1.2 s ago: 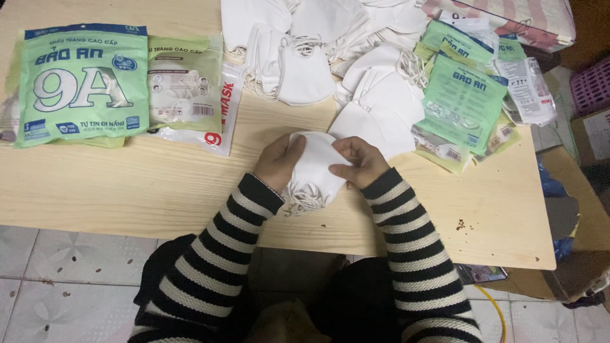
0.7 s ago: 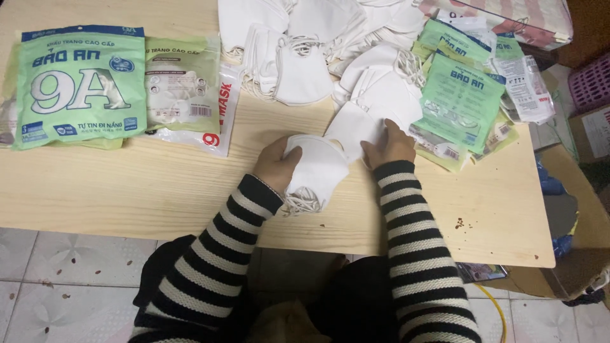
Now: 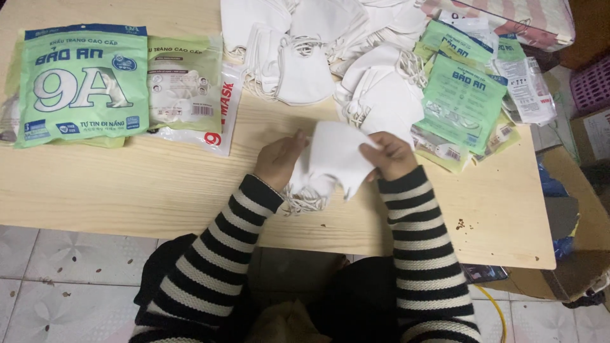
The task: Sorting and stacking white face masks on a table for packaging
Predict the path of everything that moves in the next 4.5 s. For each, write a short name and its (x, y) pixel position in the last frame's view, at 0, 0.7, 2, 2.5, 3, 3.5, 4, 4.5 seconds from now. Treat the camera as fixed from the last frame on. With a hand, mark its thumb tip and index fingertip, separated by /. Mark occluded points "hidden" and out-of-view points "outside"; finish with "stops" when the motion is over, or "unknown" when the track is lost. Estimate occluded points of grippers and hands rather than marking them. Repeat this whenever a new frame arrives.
stack of white face masks: (305, 183) (315, 183) (316, 176) (316, 176) (307, 175) (313, 175) (314, 172) (310, 170)
white face mask: (340, 156) (321, 173) hidden hidden hidden hidden hidden hidden
white face mask: (390, 114) (384, 128) (322, 163) (320, 164) (306, 158) hidden hidden hidden
white face mask: hidden hidden (390, 104) (385, 107) (360, 138) (319, 158) (321, 157) (315, 154)
white face mask: hidden hidden hidden hidden (387, 98) (387, 98) (387, 98) (375, 117)
left hand: (302, 131)/(309, 141) (312, 149)/(307, 148) (295, 138)/(301, 140) (302, 140)/(301, 143) (287, 137)/(291, 137) (299, 137)/(301, 133) (295, 137)/(302, 137) (290, 136)/(294, 132)
right hand: (361, 147)/(362, 143) (384, 146)/(412, 126) (387, 130)/(413, 116) (387, 130)/(412, 119) (384, 141)/(386, 138) (354, 139)/(353, 138) (392, 122)/(425, 98) (396, 107)/(400, 102)

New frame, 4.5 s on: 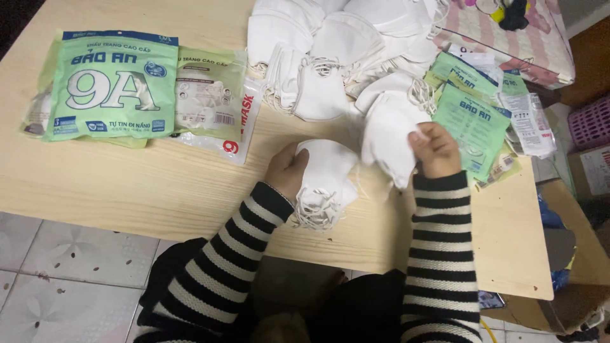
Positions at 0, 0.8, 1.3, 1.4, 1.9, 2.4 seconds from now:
stack of white face masks: (323, 183) (331, 186) (328, 190) (328, 189) (320, 191) (328, 195)
white face mask: (393, 138) (340, 176) (334, 180) (333, 180) (320, 179) hidden
white face mask: hidden (394, 116) (393, 121) (392, 119) (377, 159) (348, 179)
left hand: (307, 149)/(310, 145) (317, 159)/(317, 153) (315, 167)/(328, 161) (313, 168)/(326, 162) (305, 144)/(320, 154) (321, 160)/(320, 169)
right hand: (410, 130)/(414, 125) (402, 131)/(413, 125) (413, 130)/(421, 130) (418, 124)/(424, 122) (400, 149)/(409, 142) (369, 170)/(375, 167)

